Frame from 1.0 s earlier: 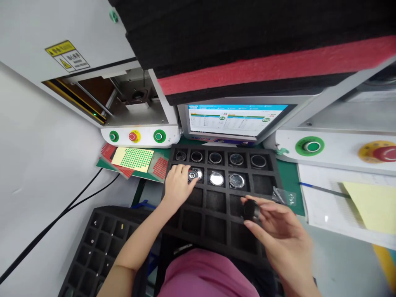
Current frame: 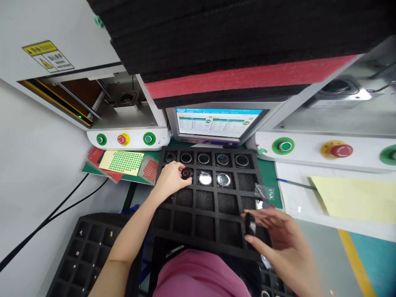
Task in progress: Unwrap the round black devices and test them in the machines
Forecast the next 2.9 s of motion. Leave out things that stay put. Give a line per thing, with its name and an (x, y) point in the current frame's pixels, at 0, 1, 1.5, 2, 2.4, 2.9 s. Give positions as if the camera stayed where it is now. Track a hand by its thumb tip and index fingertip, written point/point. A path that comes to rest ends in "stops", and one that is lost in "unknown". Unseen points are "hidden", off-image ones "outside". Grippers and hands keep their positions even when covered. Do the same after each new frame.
round black device: (250, 225) (214, 163) stops
round black device: (186, 173) (195, 159) stops
round black device: (127, 98) hidden hidden (123, 109) (189, 200) (189, 200)
round black device: (335, 87) hidden hidden (377, 79) (218, 205) (218, 206)
left hand: (189, 179)/(188, 172) (134, 103)/(132, 101) unknown
right hand: (247, 231)/(261, 215) (303, 138)/(299, 138) unknown

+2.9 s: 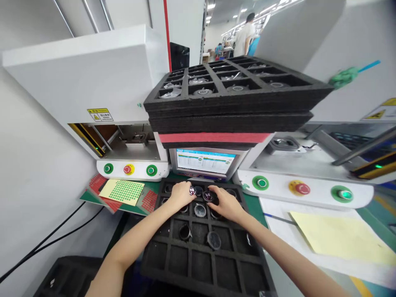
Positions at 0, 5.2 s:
round black device: (209, 196) (284, 144)
round black device: (192, 191) (140, 138)
left hand: (194, 194)/(189, 189) (185, 241)/(193, 229)
right hand: (205, 199)/(204, 190) (196, 185)/(199, 179)

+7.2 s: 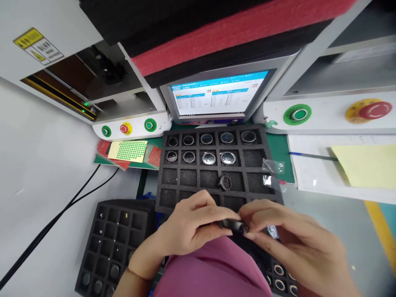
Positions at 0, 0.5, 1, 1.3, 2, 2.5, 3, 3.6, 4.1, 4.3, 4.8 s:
round black device: (233, 225) (235, 221) (236, 220) (236, 220) (198, 173) (217, 175) (229, 187) (242, 176) (255, 151) (252, 155) (252, 155)
clear plastic film: (273, 167) (273, 167) (273, 167) (273, 167) (273, 167) (289, 171) (228, 195) (247, 183) hidden hidden hidden
left hand: (232, 233)/(240, 219) (233, 230)/(242, 217) (234, 228)/(245, 215) (235, 226)/(247, 213) (202, 170)/(203, 171) (228, 177)/(221, 173) (216, 179)/(235, 179) (248, 177)/(249, 170) (256, 160)/(257, 160) (246, 164)/(239, 163) (232, 178)/(233, 178)
right hand: (245, 225)/(251, 236) (248, 225)/(253, 235) (252, 222)/(261, 217) (253, 223)/(253, 228) (290, 180)/(301, 175) (295, 174)/(321, 163) (243, 194)/(258, 182) (272, 182)/(288, 178) (354, 209)/(376, 213) (353, 209)/(370, 211) (271, 193)/(272, 187)

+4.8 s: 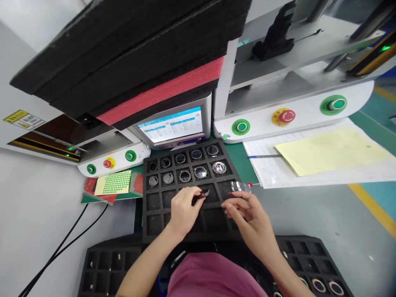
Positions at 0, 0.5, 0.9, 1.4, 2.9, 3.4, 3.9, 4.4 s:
round black device: (202, 195) (204, 218) (190, 219) (194, 237) (196, 233) (198, 229) (184, 196) (194, 200)
clear plastic film: (239, 186) (239, 186) (239, 186) (239, 186) (239, 186) (239, 186) (239, 187) (234, 202)
left hand: (201, 195)/(202, 194) (191, 216)/(196, 208) (190, 223)/(193, 219) (191, 242)/(193, 230) (196, 239)/(196, 226) (197, 223)/(195, 216) (188, 197)/(188, 196) (194, 198)/(196, 201)
right hand: (227, 203)/(232, 196) (205, 215)/(210, 191) (201, 223)/(203, 203) (206, 242)/(212, 225) (211, 235)/(213, 223) (217, 236)/(214, 240) (244, 185)/(264, 178) (241, 204)/(258, 188)

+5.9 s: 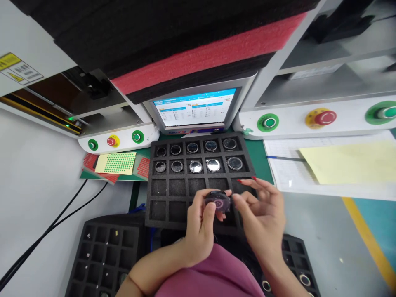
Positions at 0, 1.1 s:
round black device: (218, 201) (159, 190)
left hand: (211, 203)/(218, 197) (158, 194)/(163, 192)
right hand: (236, 194)/(258, 184) (244, 202)/(263, 195)

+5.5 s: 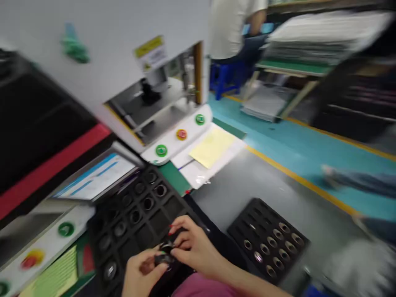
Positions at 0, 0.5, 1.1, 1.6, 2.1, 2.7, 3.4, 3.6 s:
round black device: (162, 260) (108, 231) (121, 222) (119, 240) (126, 245) (122, 246) (107, 250) (109, 248)
round black device: (168, 246) (156, 197) (146, 200) stops
left hand: (171, 263)/(166, 260) (112, 231)/(113, 228) (120, 226)/(117, 220) (122, 240)/(123, 239) (135, 246)/(136, 237) (121, 243)/(128, 235) (106, 246)/(114, 241) (109, 243)/(116, 238)
right hand: (170, 256)/(170, 230) (148, 204)/(142, 198) (142, 215)/(136, 208) (125, 233)/(127, 219) (135, 239)/(129, 227) (155, 220)/(157, 208) (156, 220)/(141, 220) (168, 209)/(160, 203)

